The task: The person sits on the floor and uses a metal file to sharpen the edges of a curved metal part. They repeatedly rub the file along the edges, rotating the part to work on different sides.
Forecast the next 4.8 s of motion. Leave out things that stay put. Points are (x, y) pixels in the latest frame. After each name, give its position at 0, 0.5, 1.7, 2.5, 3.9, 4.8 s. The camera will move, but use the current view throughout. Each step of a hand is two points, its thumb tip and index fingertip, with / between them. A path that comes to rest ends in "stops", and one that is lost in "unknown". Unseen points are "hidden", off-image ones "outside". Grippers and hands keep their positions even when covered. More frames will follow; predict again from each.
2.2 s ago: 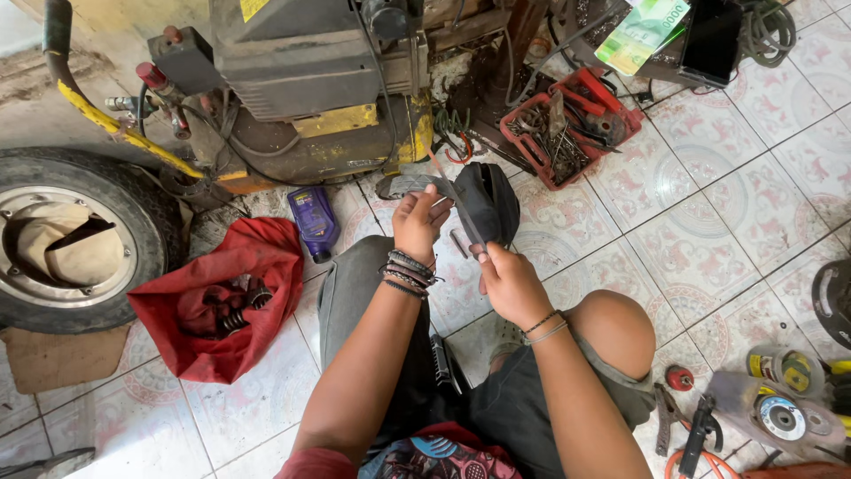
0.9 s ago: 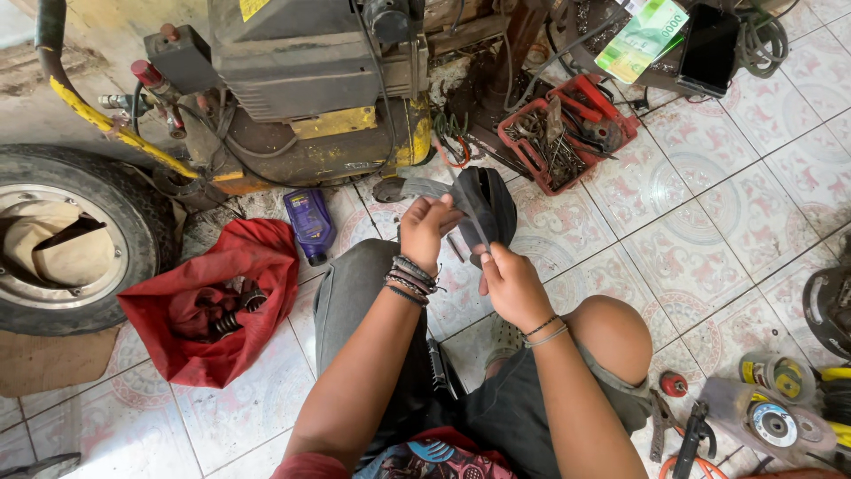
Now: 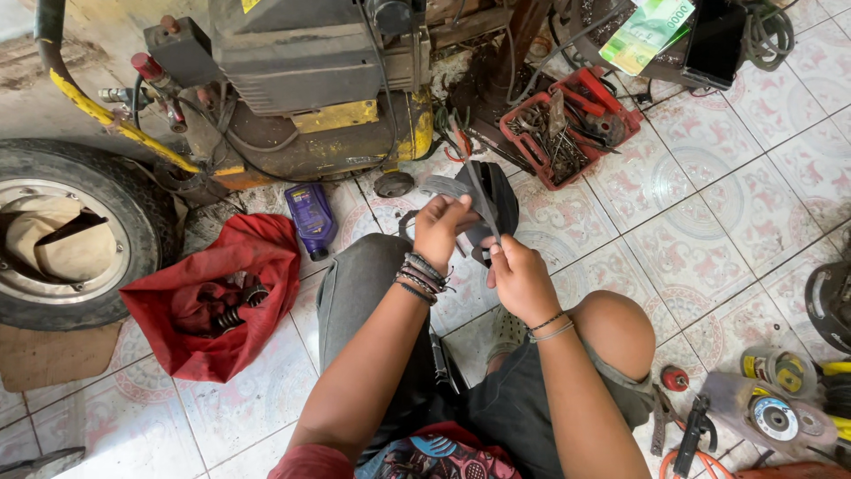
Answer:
curved gray metal brake shoe: (453, 189) (452, 190) (442, 189) (427, 183) stops
long thin metal file: (477, 186) (474, 187) (471, 186) (462, 196) (458, 188) (460, 195)
left hand: (468, 197)/(465, 208) (462, 198)/(461, 206) (459, 195)/(457, 206) (438, 185)/(440, 198) stops

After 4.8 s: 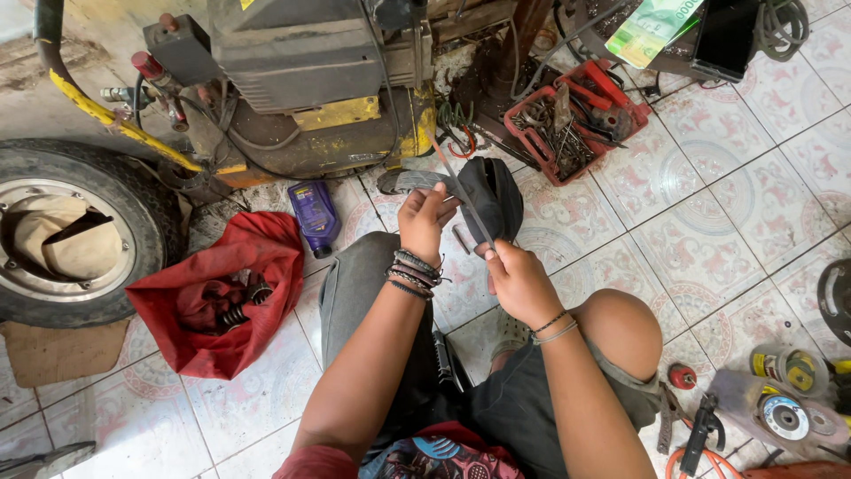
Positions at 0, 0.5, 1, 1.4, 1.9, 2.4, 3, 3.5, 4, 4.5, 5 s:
long thin metal file: (463, 193) (468, 186) (522, 148) (524, 154) (474, 191) (474, 168) (464, 181) (458, 199) stops
left hand: (440, 187)/(439, 198) (454, 189)/(453, 198) (438, 189)/(441, 170) (447, 194)/(451, 171) (449, 196)/(454, 173) (449, 190)/(446, 201) (442, 181)/(447, 194) (430, 180)/(439, 192) (444, 186)/(450, 202) stops
right hand: (491, 253)/(480, 257) (495, 249)/(483, 251) (529, 231)/(506, 220) (530, 231)/(514, 215) (496, 245)/(493, 247) (504, 240)/(491, 233) (499, 255)/(477, 207) (494, 269)/(469, 221) stops

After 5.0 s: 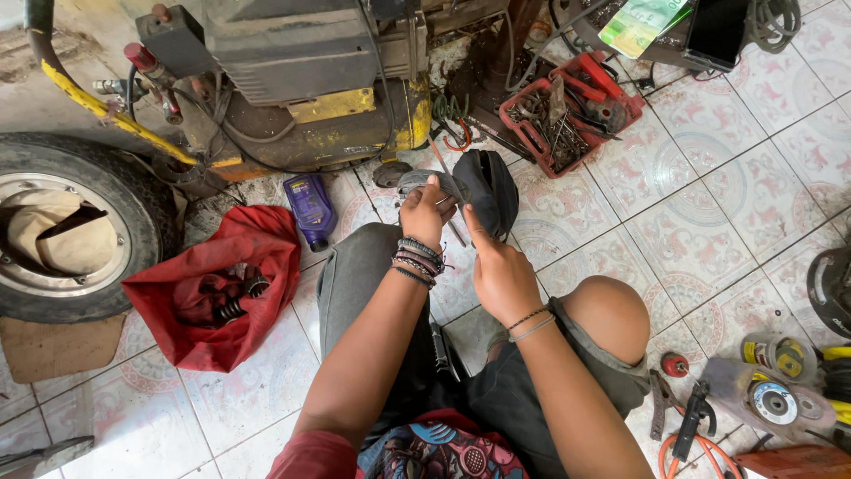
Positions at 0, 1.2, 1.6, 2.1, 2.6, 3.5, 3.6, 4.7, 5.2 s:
curved gray metal brake shoe: (431, 180) (433, 180) (438, 183) (437, 187) (444, 189) (445, 188) (455, 189) (457, 185) (420, 177)
long thin metal file: (455, 190) (455, 175) (456, 173) (455, 172) (462, 178) (466, 197) (473, 186) (474, 189) (442, 205)
left hand: (433, 178)/(440, 193) (444, 184)/(448, 199) (452, 188)/(454, 202) (453, 190)/(455, 203) (459, 190)/(460, 206) (458, 188)/(460, 202) (466, 193)/(466, 207) (468, 191)/(471, 201) (421, 180)/(427, 192)
right hand: (485, 259)/(465, 209) (481, 243)/(462, 194) (482, 239)/(464, 189) (478, 234)/(460, 186) (480, 241)/(468, 193) (486, 264)/(474, 217) (487, 255)/(478, 208) (487, 261)/(480, 210) (471, 267)/(447, 222)

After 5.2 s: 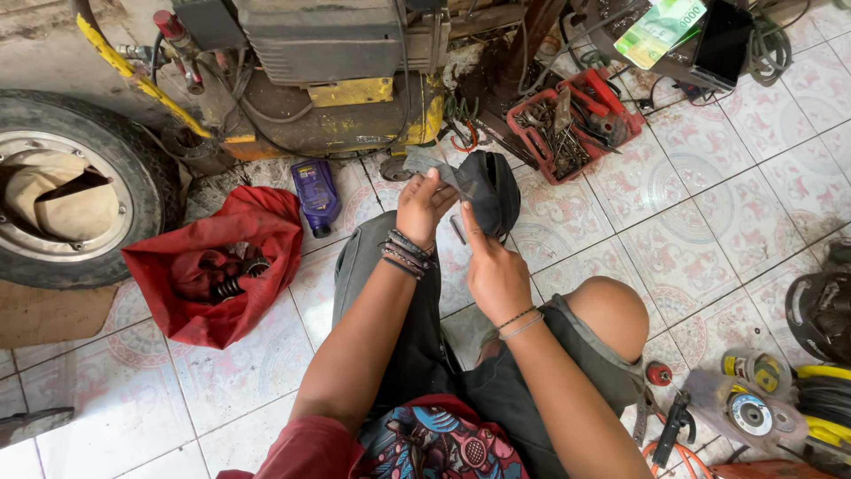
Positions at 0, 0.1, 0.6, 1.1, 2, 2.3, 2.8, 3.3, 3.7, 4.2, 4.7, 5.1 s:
curved gray metal brake shoe: (433, 166) (441, 168) (447, 170) (449, 174) (446, 170) (441, 169) (442, 170) (446, 172) stops
long thin metal file: (457, 190) (460, 175) (468, 172) (467, 168) (464, 177) (463, 185) (463, 183) (467, 178) (468, 182) (473, 186) (470, 184) (471, 176)
left hand: (435, 169)/(439, 181) (446, 174)/(449, 187) (453, 175)/(456, 189) (455, 181)/(458, 195) (451, 176)/(456, 189) (446, 173)/(452, 185) (445, 172)/(451, 187) (452, 175)/(451, 190) stops
right hand: (480, 253)/(461, 206) (480, 242)/(467, 191) (483, 238)/(473, 188) (480, 234)/(470, 185) (480, 242)/(469, 194) (483, 254)/(468, 205) (482, 251)/(468, 204) (484, 251)/(475, 201) (482, 252)/(472, 203) (484, 254)/(475, 207) (483, 253)/(473, 204) (481, 242)/(473, 193)

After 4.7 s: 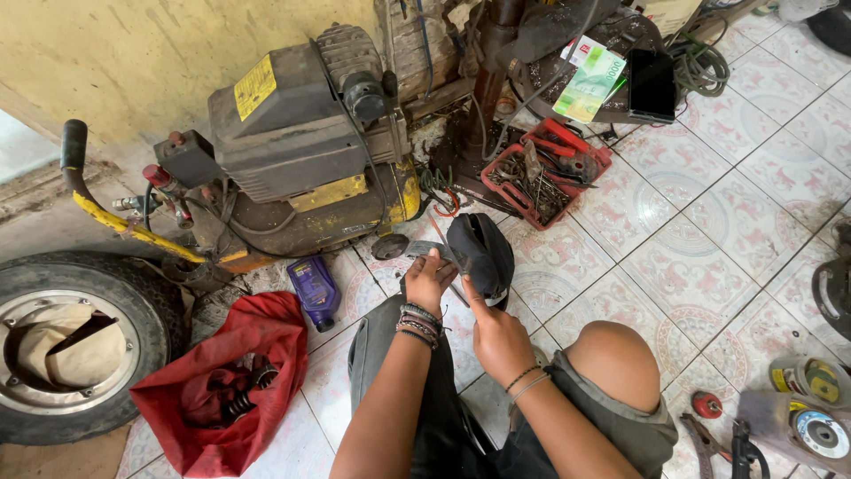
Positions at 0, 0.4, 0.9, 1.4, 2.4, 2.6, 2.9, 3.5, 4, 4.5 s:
long thin metal file: (455, 259) (454, 252) (456, 246) (456, 245) (453, 240) (453, 262) (454, 243) (450, 245) stops
right hand: (483, 323)/(463, 278) (478, 314)/(460, 268) (478, 307)/(461, 262) (477, 305)/(461, 259) (476, 300)/(461, 255) (483, 326)/(462, 282) (478, 302)/(460, 258) stops

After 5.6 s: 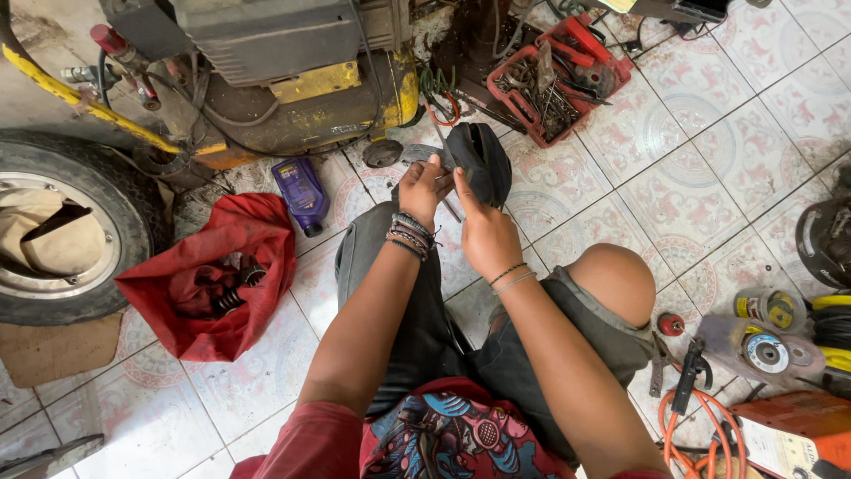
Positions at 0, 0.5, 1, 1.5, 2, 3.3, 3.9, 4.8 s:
long thin metal file: (448, 153) (449, 149) (451, 151) (453, 148) (455, 152) (468, 150) (472, 153) (464, 154)
left hand: (434, 157)/(440, 170) (438, 160)/(442, 171) (440, 161)/(444, 175) (442, 160)/(446, 174) (440, 159)/(443, 172) (444, 169)/(445, 151) (439, 164)/(438, 175) (440, 157)/(443, 167)
right hand: (472, 219)/(455, 170) (473, 217)/(456, 167) (473, 217)/(458, 168) (475, 214)/(459, 164) (476, 219)/(460, 170) (475, 224)/(479, 172) (482, 220)/(482, 170) (478, 222)/(475, 172)

